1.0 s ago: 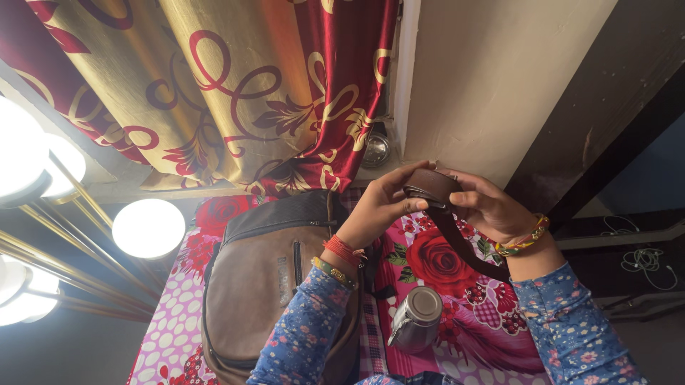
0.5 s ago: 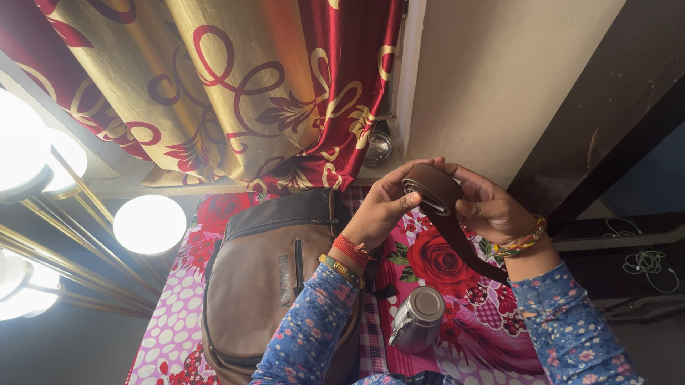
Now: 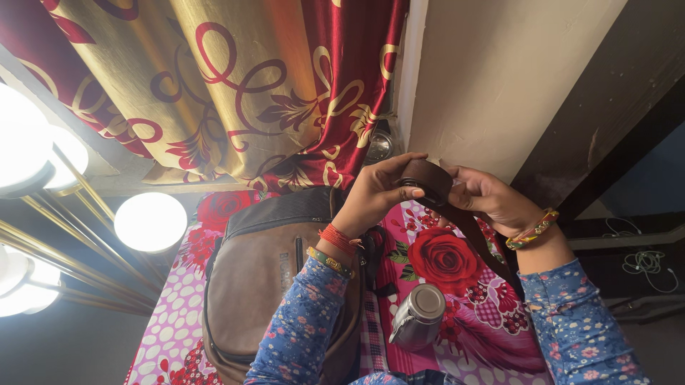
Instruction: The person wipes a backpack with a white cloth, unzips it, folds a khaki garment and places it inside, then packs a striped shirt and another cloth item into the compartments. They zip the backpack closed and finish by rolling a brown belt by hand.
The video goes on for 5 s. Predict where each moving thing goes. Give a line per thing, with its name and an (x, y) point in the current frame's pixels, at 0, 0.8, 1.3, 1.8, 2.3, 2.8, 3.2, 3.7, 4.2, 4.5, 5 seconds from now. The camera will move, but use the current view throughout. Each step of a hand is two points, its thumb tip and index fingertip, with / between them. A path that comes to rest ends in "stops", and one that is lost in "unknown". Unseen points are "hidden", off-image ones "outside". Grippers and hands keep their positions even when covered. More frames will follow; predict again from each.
brown leather belt: (427, 184) (430, 198) (435, 193) (442, 187) (442, 197) (437, 191) (438, 178) (436, 177) (435, 192) (437, 194) (438, 188)
left hand: (422, 193)/(426, 156) (432, 215)/(436, 177) (438, 210)/(437, 165) (432, 198)/(435, 163) (435, 211)/(432, 175) (431, 201)/(430, 163) (425, 186)/(434, 158) (428, 183)/(427, 152) (425, 203)/(432, 167) (430, 203)/(433, 166) (420, 187)/(429, 162)
right hand: (450, 194)/(430, 184) (438, 191)/(428, 198) (454, 187)/(434, 175) (475, 185)/(435, 171) (471, 185)/(442, 200) (463, 185)/(442, 201) (476, 183)/(435, 190) (464, 182)/(436, 194) (466, 174)/(437, 199) (454, 181)/(432, 197) (473, 186)/(435, 182)

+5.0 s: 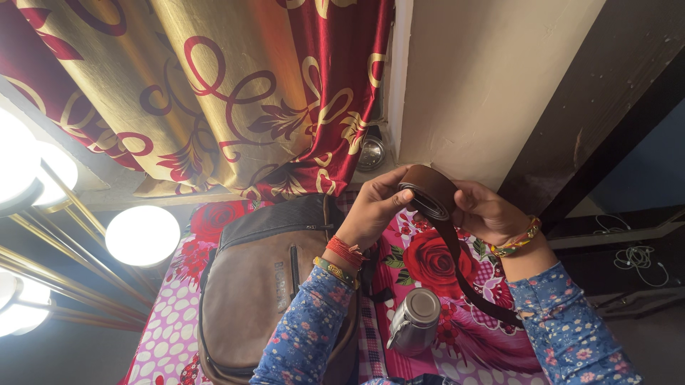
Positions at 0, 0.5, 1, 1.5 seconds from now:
brown leather belt: (429, 192) (421, 191) (426, 208) (436, 200)
left hand: (412, 193)/(419, 167) (413, 194)/(415, 163) (421, 215)/(432, 182) (421, 207)/(423, 179)
right hand: (463, 190)/(426, 187) (449, 197)/(431, 207) (442, 198)/(423, 217) (466, 189)/(431, 194)

